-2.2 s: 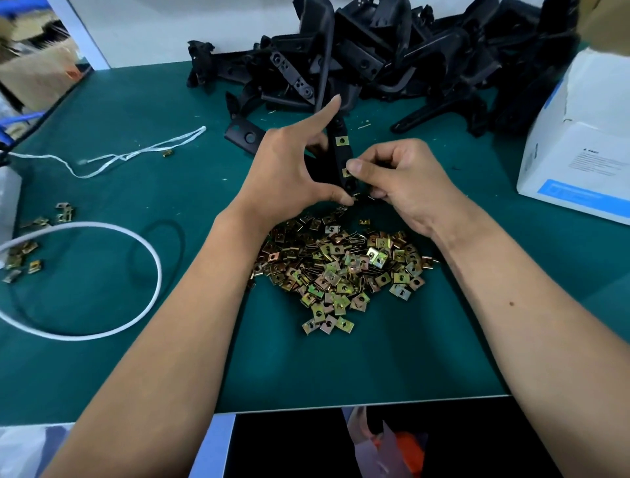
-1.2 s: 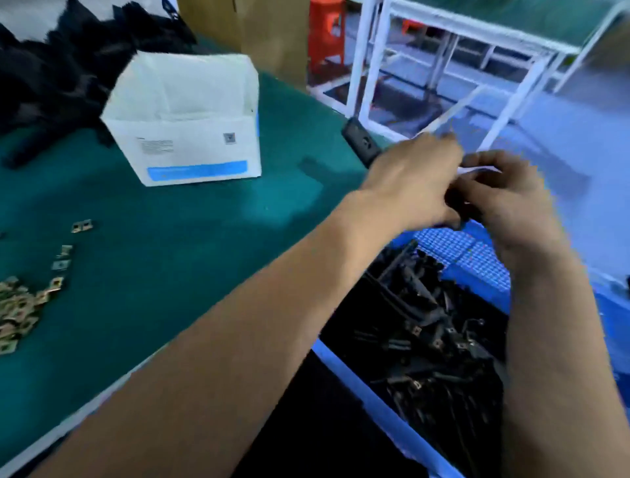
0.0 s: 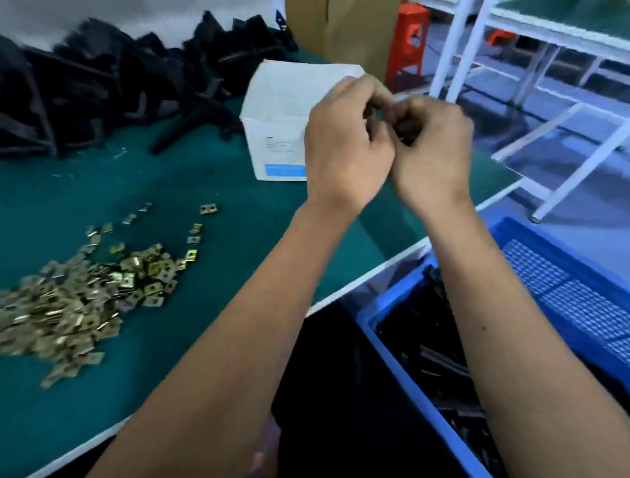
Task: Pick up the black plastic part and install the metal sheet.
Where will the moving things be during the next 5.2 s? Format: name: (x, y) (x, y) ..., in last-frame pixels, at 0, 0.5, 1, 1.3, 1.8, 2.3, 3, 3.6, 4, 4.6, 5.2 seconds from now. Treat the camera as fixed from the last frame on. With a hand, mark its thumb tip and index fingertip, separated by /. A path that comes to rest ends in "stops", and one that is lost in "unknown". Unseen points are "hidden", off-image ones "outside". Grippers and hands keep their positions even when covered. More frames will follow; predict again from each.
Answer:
black plastic bracket: hidden (149, 161) (127, 163) (58, 131) outside (1, 200) (2, 203) (9, 199) (23, 199) (25, 202) (11, 198)
brass metal clip: hidden hidden hidden hidden (75, 232) (73, 214) (82, 212) (88, 211) (84, 213) (75, 214) (59, 203)
left hand: (364, 135)/(385, 115) (121, 163)/(125, 154) (102, 125)/(117, 149) (37, 114)/(72, 106) outside (34, 199)/(5, 208) (7, 179)/outside (71, 221)/(20, 190) (59, 219)/(28, 203) (56, 217)/(32, 206) (44, 209)/(39, 196)
right hand: (385, 128)/(380, 134) (169, 167)/(145, 124) (138, 140)/(147, 142) (41, 180)/(51, 176) (74, 230)/(70, 225) (82, 208)/(74, 208) (65, 221)/(64, 220) (91, 211)/(78, 200) (92, 215)/(69, 199) (85, 216)/(68, 205) (69, 212)/(52, 200)

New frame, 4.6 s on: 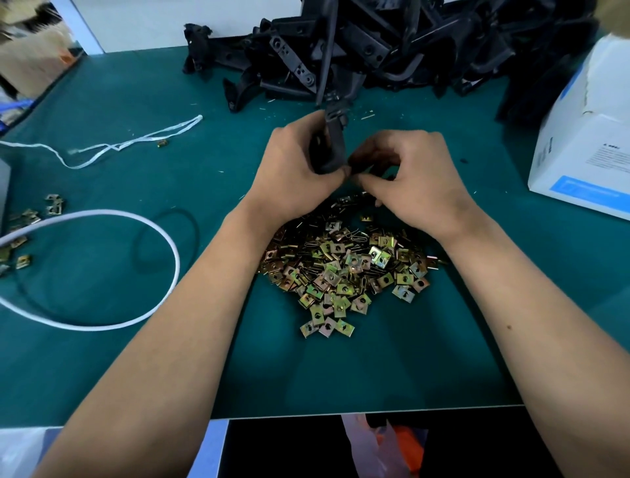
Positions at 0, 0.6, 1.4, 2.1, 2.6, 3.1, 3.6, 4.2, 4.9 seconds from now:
black plastic bracket: (328, 150) (318, 142) (317, 139) (332, 152) (329, 147) (329, 150) (331, 154) (336, 157) (330, 148)
brass metal clip: (352, 172) (350, 159) (346, 155) (350, 165) (396, 142) (369, 140) (363, 154) (364, 160) (356, 148)
left hand: (342, 171)/(332, 155) (335, 160)/(339, 147) (333, 157)/(335, 150) (358, 175)/(332, 162) (351, 175)/(333, 160) (354, 160)/(342, 163) (356, 167)/(338, 170) (363, 174)/(327, 170) (355, 150)/(340, 160)
right hand: (359, 177)/(352, 162) (352, 169)/(348, 154) (353, 161)/(357, 157) (354, 161)/(354, 165) (401, 137)/(396, 141) (372, 151)/(370, 133) (368, 154)/(365, 148) (368, 157)/(375, 135) (402, 129)/(396, 131)

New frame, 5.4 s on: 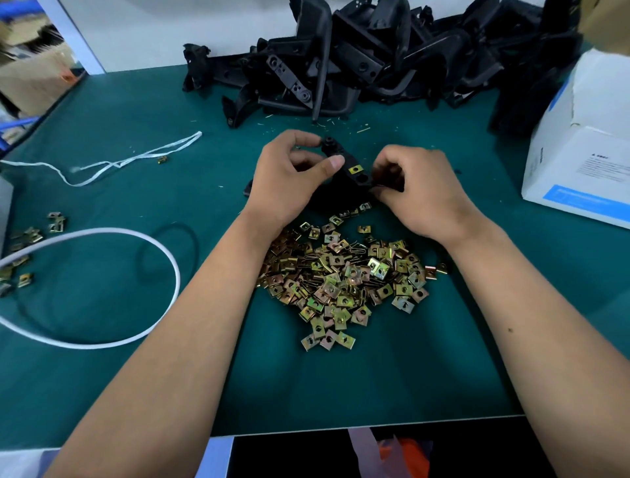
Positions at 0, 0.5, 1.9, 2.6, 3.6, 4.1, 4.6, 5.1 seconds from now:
black plastic bracket: (337, 182) (334, 192) (329, 191) (330, 191) (331, 191) (334, 197) (330, 196) (326, 198)
brass metal clip: (355, 169) hidden (332, 196) (333, 195) (332, 199) (335, 208) (332, 198) (330, 187)
brass metal clip: (367, 176) (363, 161) (345, 173) (343, 169) (338, 169) (333, 175) (329, 165) (318, 162)
left hand: (340, 157)/(321, 144) (357, 172)/(355, 167) (308, 138)/(305, 150) (308, 138)/(307, 150) (314, 128)/(311, 141) (324, 123)/(318, 133) (312, 118)/(309, 133) (290, 124)/(287, 133)
right hand: (372, 192)/(370, 180) (366, 149)/(373, 152) (352, 171)/(342, 172) (347, 180)/(346, 164) (346, 168)/(345, 155) (339, 172)/(338, 184) (343, 173)/(323, 171) (328, 188)/(328, 180)

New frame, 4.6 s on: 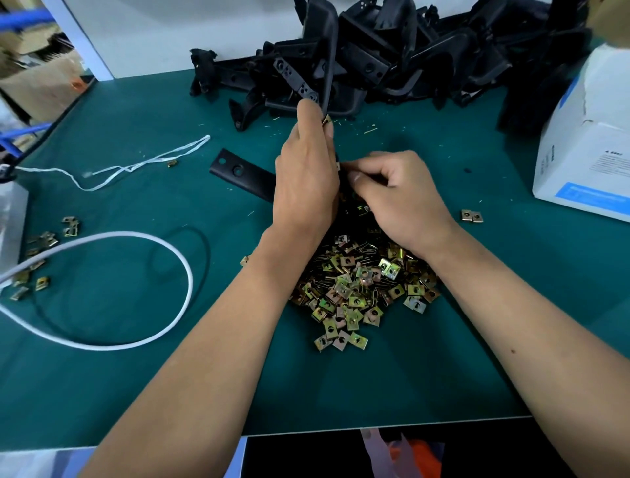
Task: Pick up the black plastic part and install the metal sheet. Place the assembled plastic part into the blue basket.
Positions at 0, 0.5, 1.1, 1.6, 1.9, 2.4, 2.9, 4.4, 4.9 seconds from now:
black plastic bracket: (340, 197) (335, 199) (389, 145) (497, 166) outside outside hidden hidden hidden
black plastic bracket: hidden hidden hidden hidden hidden hidden hidden (406, 130) (310, 100)
brass metal clip: (339, 167) (327, 164) (424, 111) (565, 136) hidden hidden hidden hidden hidden
left hand: (321, 120)/(318, 135) (299, 126)/(297, 136) (341, 166)/(328, 176) (461, 112)/(443, 114) outside outside outside (429, 104)/(435, 113) (295, 131)/(297, 117)
right hand: (352, 174)/(332, 173) (338, 190)/(337, 181) (435, 127)/(426, 145) (560, 169)/(551, 184) outside outside outside (421, 142)/(414, 142) (429, 151)/(412, 137)

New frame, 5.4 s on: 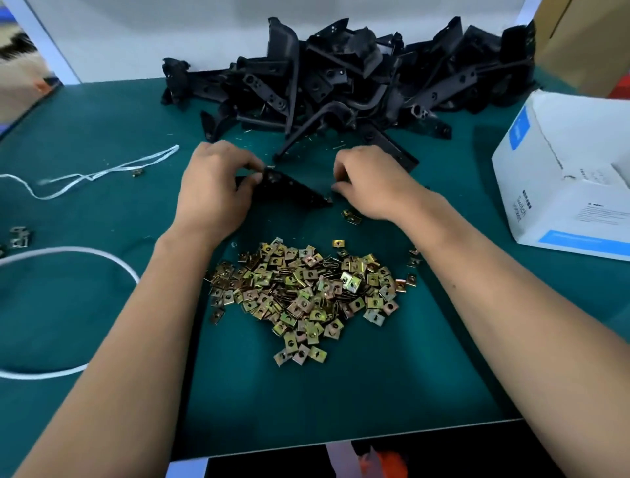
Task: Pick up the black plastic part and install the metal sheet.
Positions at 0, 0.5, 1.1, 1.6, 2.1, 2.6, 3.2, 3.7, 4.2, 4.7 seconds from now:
black plastic bracket: (279, 189) (289, 196) (287, 180) (282, 180) (283, 180) (285, 182) (292, 184) (292, 184) (296, 186) (287, 176)
brass metal clip: hidden hidden (335, 178) (327, 192) (333, 185) (340, 179) (327, 176) (330, 174) (324, 184) (311, 177)
left hand: (249, 178)/(255, 167) (309, 208)/(309, 186) (303, 172)/(274, 166) (306, 175)/(273, 166) (316, 191)/(277, 165) (318, 193)/(279, 164) (323, 197)/(289, 160) (325, 198)/(292, 159) (331, 197)/(294, 159) (321, 189)/(281, 169)
right hand: (333, 184)/(341, 179) (333, 188)/(331, 196) (345, 182)/(330, 166) (329, 196)/(325, 181) (333, 200)/(329, 189) (349, 175)/(331, 167) (336, 177)/(324, 165) (334, 165)/(329, 174) (322, 170)/(323, 186) (331, 163)/(328, 186)

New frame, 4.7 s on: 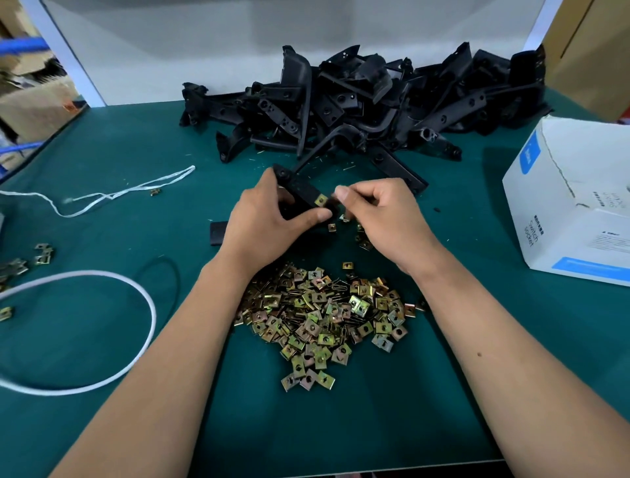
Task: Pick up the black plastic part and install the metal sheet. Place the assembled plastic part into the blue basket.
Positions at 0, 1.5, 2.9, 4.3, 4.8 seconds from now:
black plastic bracket: (298, 199) (323, 215) (327, 216) outside outside
brass metal clip: (321, 200) (348, 229) (354, 229) outside hidden
brass metal clip: hidden (336, 199) (340, 201) outside hidden
left hand: (331, 212)/(293, 192) (351, 225)/(329, 193) (356, 228)/(333, 196) outside outside
right hand: (341, 187)/(338, 210) (331, 181)/(334, 202) (334, 185)/(342, 204) outside outside

